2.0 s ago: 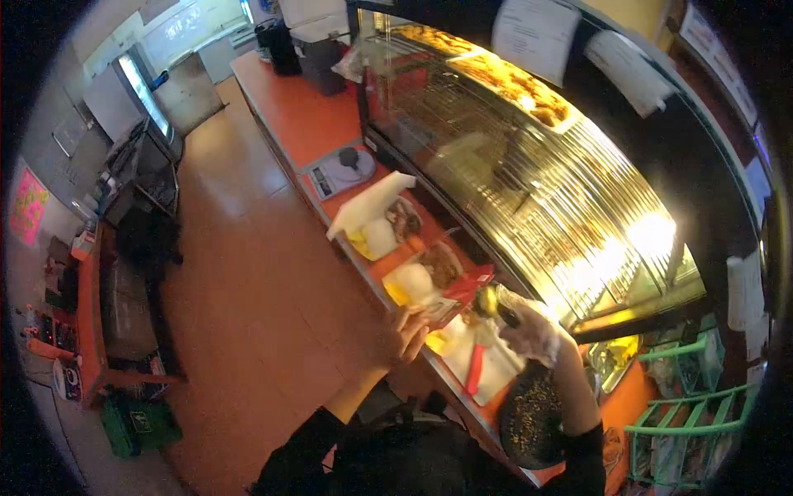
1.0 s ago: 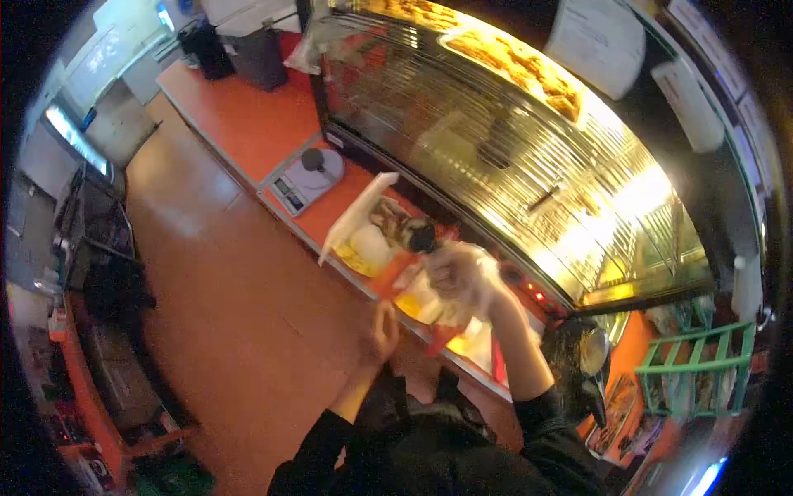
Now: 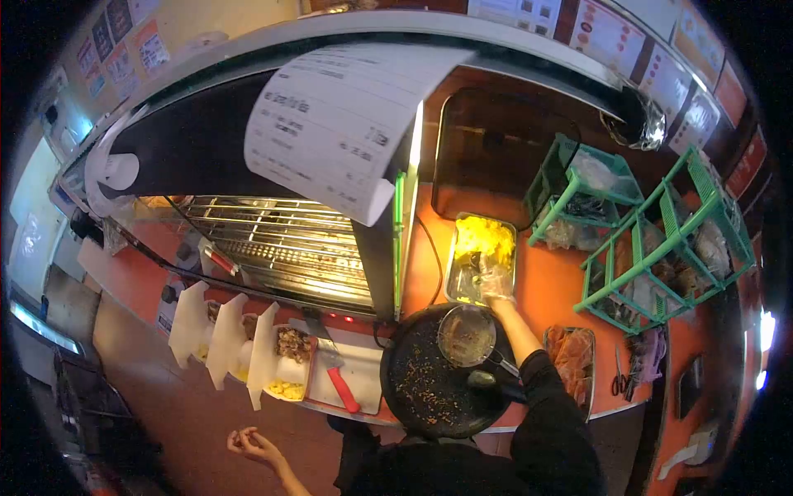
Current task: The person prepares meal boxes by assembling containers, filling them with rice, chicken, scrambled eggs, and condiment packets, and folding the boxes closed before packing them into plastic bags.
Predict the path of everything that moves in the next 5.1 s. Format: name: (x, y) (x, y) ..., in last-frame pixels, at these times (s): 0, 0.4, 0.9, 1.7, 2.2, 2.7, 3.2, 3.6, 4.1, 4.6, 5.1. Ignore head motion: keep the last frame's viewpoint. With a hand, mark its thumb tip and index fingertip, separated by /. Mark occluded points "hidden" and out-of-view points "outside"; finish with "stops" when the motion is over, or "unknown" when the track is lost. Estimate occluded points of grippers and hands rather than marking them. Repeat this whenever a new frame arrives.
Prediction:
black serving spoon: (481, 265) (486, 279) (478, 294) (494, 297) (500, 297) (494, 301) (478, 282) (276, 343) (264, 368) (390, 334) (470, 267)
red paper meal box: (285, 360) (285, 360) (285, 360) (285, 360) (285, 360) (285, 360) (285, 360) (282, 373) (311, 349) (282, 366) (282, 366)
left hand: (247, 431)/(250, 431) (249, 445)/(251, 444) (251, 447)/(253, 447) (259, 438)/(262, 438) (257, 436)/(260, 436) (256, 446)/(259, 445) (257, 413)/(229, 403) (297, 397)/(295, 385) (312, 414)/(311, 400) (264, 406)/(257, 394) (440, 409)/(447, 385)
right hand: (486, 270)/(486, 255) (501, 295)/(498, 282) (492, 292)/(481, 276) (519, 293)/(496, 286) (523, 296)/(506, 292) (509, 296)/(515, 297) (486, 278)/(481, 281) (273, 358)/(270, 349) (257, 388)/(250, 368) (385, 349)/(382, 344) (463, 296)/(473, 293)

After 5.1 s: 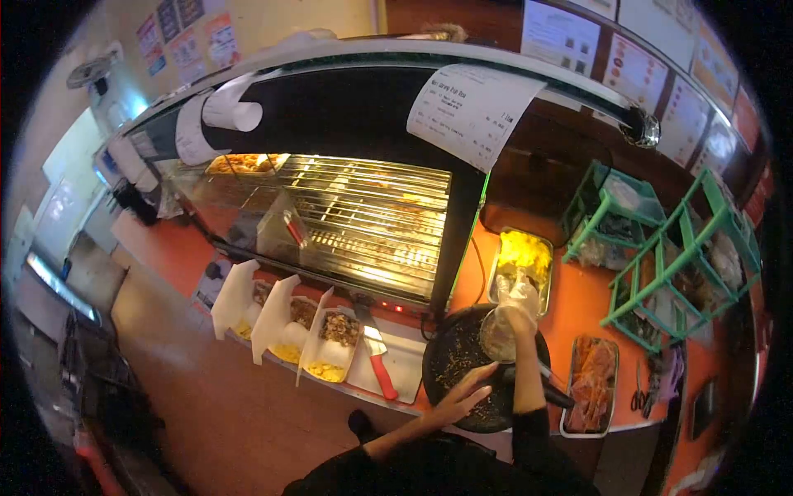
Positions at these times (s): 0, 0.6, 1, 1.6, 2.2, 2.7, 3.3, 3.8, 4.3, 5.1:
black serving spoon: (511, 275) (527, 289) stops
white paper order receipts: (196, 128) (196, 128) (196, 128) (196, 128) (196, 128) (196, 128) (452, 340) (590, 421) (593, 364) (573, 435)
left hand: (484, 388)/(491, 367) (450, 344)/(469, 333) (394, 319)/(402, 302) (296, 238)/(284, 231) (415, 272)/(411, 263) (210, 187)/(185, 183) (404, 342)/(422, 315) (582, 435)/(588, 413) (593, 368)/(596, 353) (575, 442)/(573, 428)
right hand: (506, 295)/(514, 295) (453, 340)/(455, 319) (389, 323)/(390, 298) (398, 280)/(437, 249) (404, 270)/(444, 246) (236, 152)/(241, 110) (484, 419)/(493, 370) (623, 412)/(634, 397) (638, 326)/(644, 319) (633, 352)/(630, 345)

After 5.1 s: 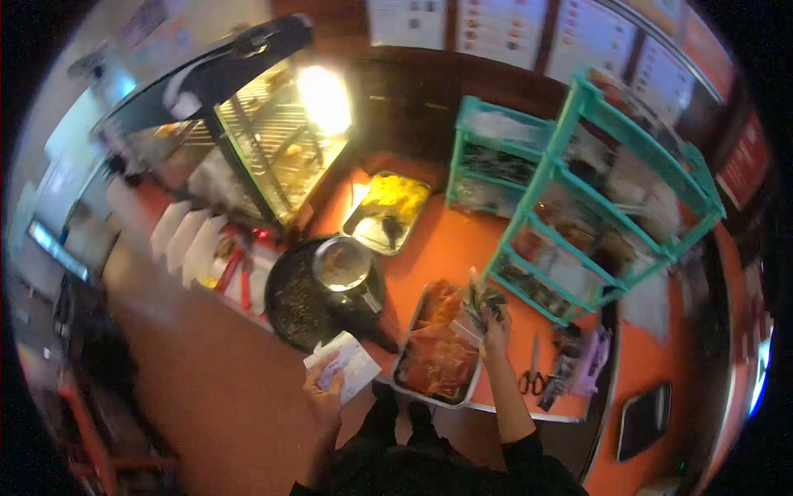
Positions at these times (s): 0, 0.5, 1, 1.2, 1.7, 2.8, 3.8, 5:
white paper order receipts: (343, 366) (216, 424) (160, 378) (153, 345) (151, 296) (136, 224) (144, 266) (160, 254)
green sauce packet: (476, 310) (210, 285) (196, 260) (191, 238) (190, 256) (160, 238) hidden hidden
green sauce packet: (488, 304) (251, 264) (229, 252) (222, 235) hidden (219, 258) (165, 237) (165, 237)
left hand: (341, 374)/(337, 355) (216, 428)/(210, 422) (159, 380)/(156, 376) (153, 346)/(149, 341) (150, 298)/(148, 294) (132, 228)/(131, 218) (143, 267)/(138, 256) (156, 257)/(156, 247)
right hand: (485, 304)/(489, 297) (228, 273)/(230, 267) (217, 245)/(214, 240) (211, 227)/(206, 220) (199, 238)/(203, 230) (223, 263)/(225, 257) (519, 277)/(525, 276) (214, 248)/(218, 245)

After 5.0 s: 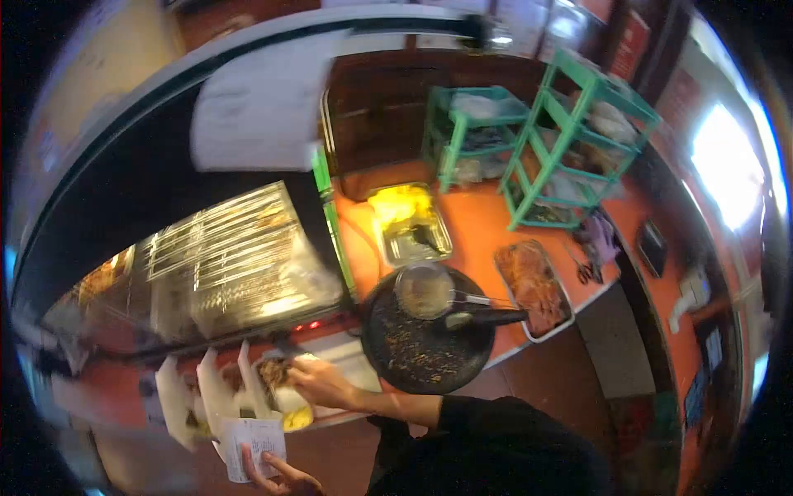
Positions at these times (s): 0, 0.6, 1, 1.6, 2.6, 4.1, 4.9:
white paper order receipts: (252, 448) (510, 280) (540, 273) (415, 445) (543, 292) outside outside
clear packet of brown condiment: hidden (556, 155) (563, 165) (309, 387) hidden (284, 395) (284, 395)
clear packet of brown condiment: hidden hidden hidden hidden (544, 152) (227, 423) (203, 396)
left hand: (261, 456)/(243, 446) (490, 314)/(476, 301) (515, 302)/(505, 292) (416, 447)/(399, 446) (516, 325)/(509, 306) outside outside
right hand: (298, 380)/(297, 373) (553, 151)/(557, 146) (568, 160)/(569, 159) (309, 391)/(307, 378) (541, 146)/(548, 150) (218, 413)/(216, 414) (187, 388)/(198, 386)

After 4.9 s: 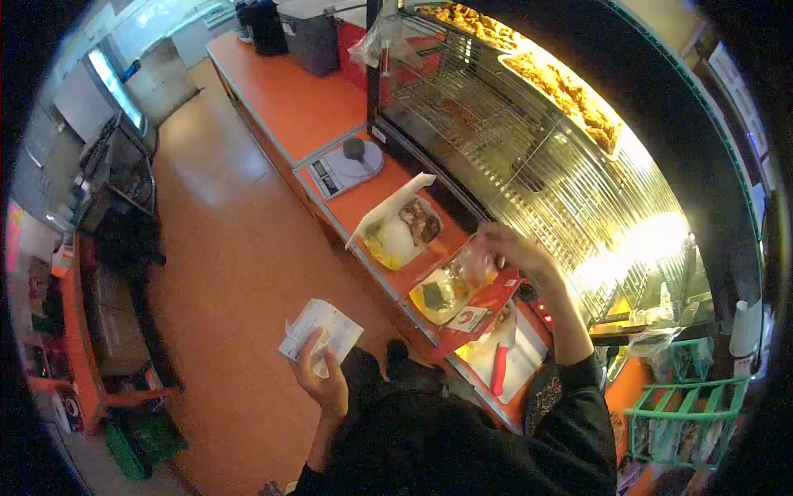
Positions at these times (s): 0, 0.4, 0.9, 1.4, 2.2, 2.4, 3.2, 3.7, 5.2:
white paper order receipts: (321, 335) (307, 279) (433, 285) (572, 446) (626, 488) (603, 471) stops
black-handled scissors: (601, 482) (601, 482) (601, 482) (601, 482) (601, 482) (604, 481) (608, 461) stops
clear packet of brown condiment: (476, 264) hidden hidden hidden hidden hidden hidden hidden (454, 279)
left hand: (327, 347)/(319, 332) (309, 293)/(306, 276) (416, 319)/(432, 296) (557, 465)/(580, 456) (615, 495)/(635, 487) (597, 477)/(612, 467) (589, 480)/(603, 470) (607, 482)/(611, 478) (414, 298)/(405, 292)
right hand: (477, 243)/(479, 252) (408, 218)/(406, 211) (480, 323)/(475, 313) (576, 456)/(578, 448) (599, 489)/(600, 489) (602, 479)/(599, 481) (604, 470)/(608, 465) (625, 465)/(621, 465) (504, 300)/(497, 296)

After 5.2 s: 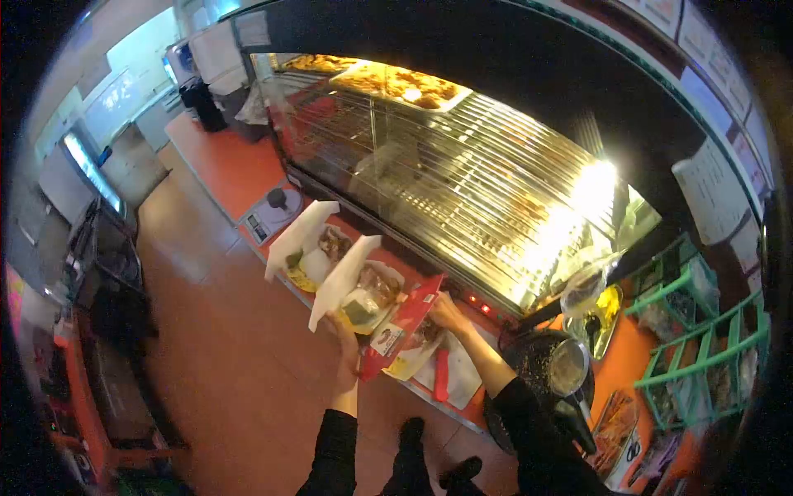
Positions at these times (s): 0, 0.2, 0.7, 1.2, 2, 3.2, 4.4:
red paper meal box: (362, 295) (367, 299) (521, 406) (640, 489) (687, 463) stops
red paper meal box: (409, 337) (414, 343) outside outside outside outside hidden
left hand: (331, 314)/(330, 312) (329, 317)/(335, 312) (549, 384)/(550, 372) (635, 477)/(636, 471) (689, 453)/(680, 447) outside outside
right hand: (419, 298)/(414, 296) (430, 300)/(430, 302) (601, 469)/(594, 463) unknown

